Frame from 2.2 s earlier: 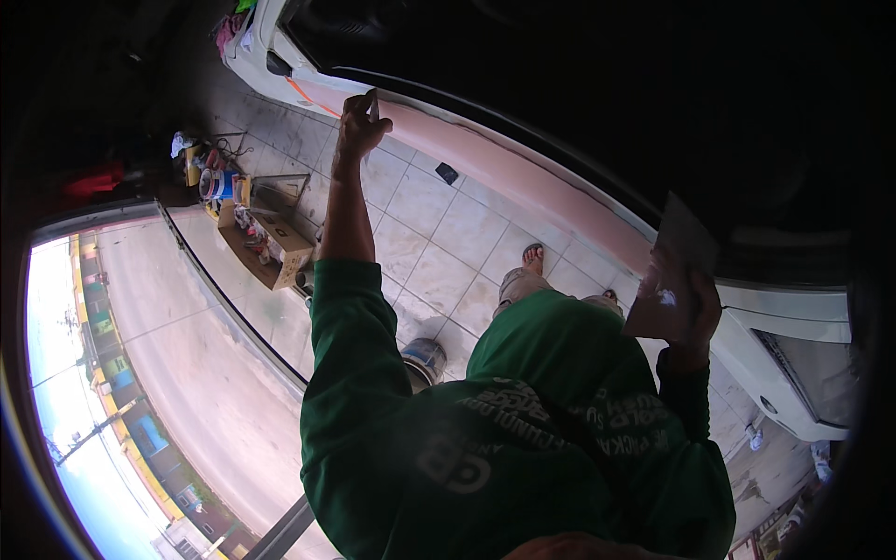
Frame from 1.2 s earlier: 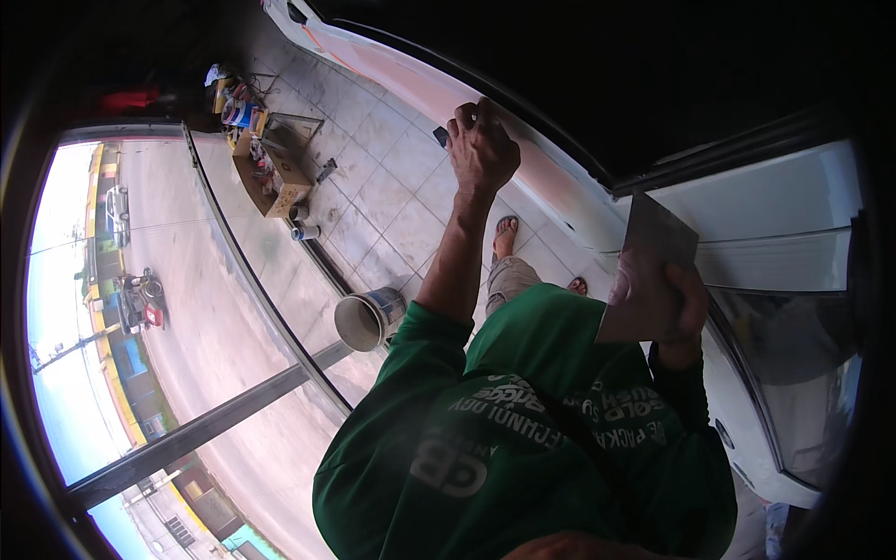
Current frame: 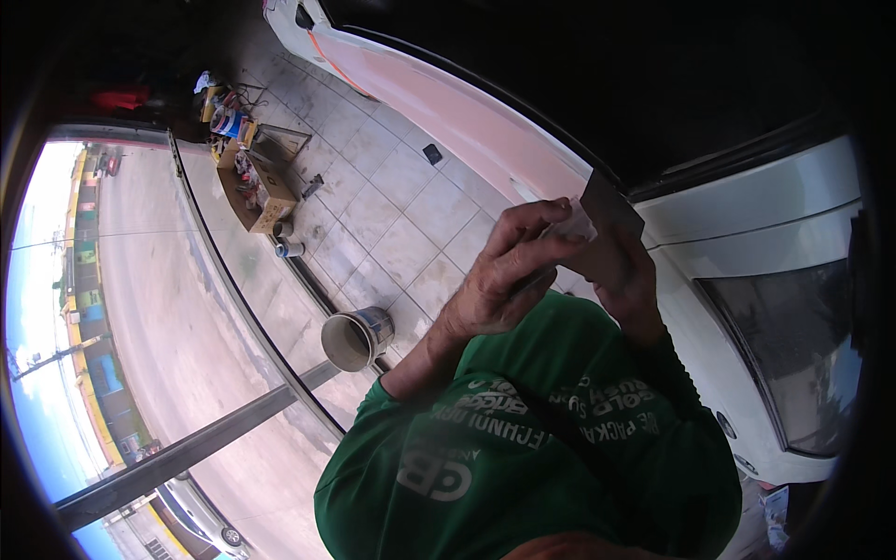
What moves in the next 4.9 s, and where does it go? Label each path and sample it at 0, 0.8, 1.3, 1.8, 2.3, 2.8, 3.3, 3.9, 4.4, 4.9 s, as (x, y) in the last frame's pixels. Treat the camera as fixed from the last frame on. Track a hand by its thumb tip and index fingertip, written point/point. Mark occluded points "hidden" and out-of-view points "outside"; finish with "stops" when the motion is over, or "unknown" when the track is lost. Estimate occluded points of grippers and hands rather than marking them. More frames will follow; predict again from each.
small metal putty spreader: (571, 224) (359, 56) (408, 77) (500, 148) (576, 236) (479, 207) (375, 82) (505, 168) (576, 246) (450, 167)
wide metal plate with pink filler: (602, 228) (591, 238) (609, 251) (674, 316) (679, 339) (614, 259) (611, 246) (647, 269) (661, 295) (620, 249)
left hand: (549, 265)/(572, 231) (364, 68)/(357, 51) (410, 95)/(414, 62) (521, 159)/(530, 131) (587, 257)/(613, 232) (478, 224)/(474, 198) (382, 88)/(382, 82) (517, 181)/(510, 154) (579, 272)/(582, 239) (459, 179)/(451, 161)
right hand: (620, 238)/(599, 215) (614, 218)/(593, 208) (632, 238)/(607, 224) (693, 309)/(671, 282) (705, 333)/(675, 314) (636, 251)/(609, 226) (629, 235)/(609, 218) (666, 260)/(641, 238) (682, 285)/(659, 265) (642, 244)/(619, 220)

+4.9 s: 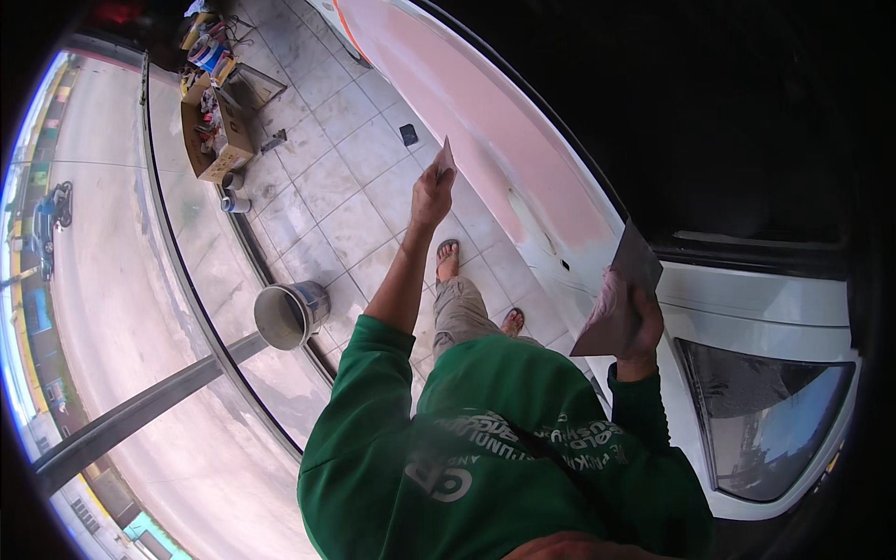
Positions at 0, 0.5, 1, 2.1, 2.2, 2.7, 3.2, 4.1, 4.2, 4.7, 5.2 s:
small metal putty spreader: (444, 158) (465, 116) (552, 274) (440, 325) (442, 371) (409, 522) (372, 412) (302, 175) (311, 168) (393, 226) (407, 202)
wide metal plate with pink filler: (619, 293) (626, 311) (641, 336) (506, 348) (494, 374) (510, 442) (417, 407) (374, 245) (377, 234) (450, 239) (442, 244)
left hand: (451, 173)/(446, 152) (464, 126)/(459, 104) (554, 283)/(565, 257) (425, 317)/(448, 314) (450, 384)/(467, 384) (404, 518)/(418, 532) (369, 404)/(386, 407) (297, 185)/(308, 169) (306, 177)/(316, 162) (386, 236)/(401, 234) (402, 203)/(416, 201)
right hand: (643, 293)/(622, 262) (648, 315)/(633, 283) (665, 333)/(643, 305) (520, 361)/(533, 332) (501, 381)/(514, 356) (515, 463)/(520, 430) (429, 418)/(426, 398) (392, 248)/(387, 230) (379, 244)/(392, 228) (463, 246)/(462, 237) (450, 249)/(455, 234)

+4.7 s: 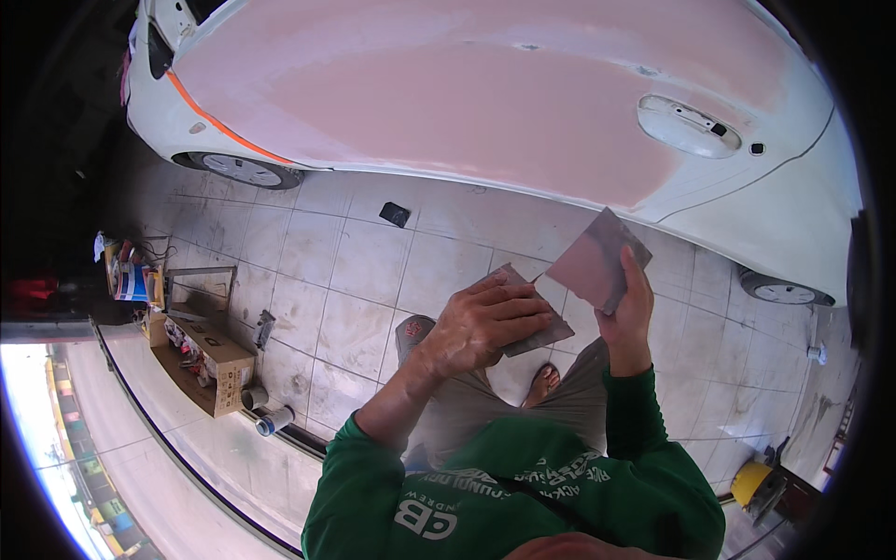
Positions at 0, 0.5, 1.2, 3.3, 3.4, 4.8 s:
small metal putty spreader: (522, 308) (494, 264) (331, 156) (605, 95) (621, 99) (326, 86)
wide metal plate with pink filler: (599, 260) (591, 278) (794, 197) (784, 155) (784, 156) (797, 172)
left hand: (520, 331)/(547, 309) (486, 272)/(509, 250) (332, 163)/(321, 152) (614, 129)/(590, 77) (628, 133)/(607, 82) (350, 101)/(318, 71)
right hand: (629, 253)/(611, 244) (613, 274)/(597, 249) (808, 203)/(798, 173) (801, 166)/(792, 143) (801, 166)/(792, 143) (809, 178)/(801, 156)

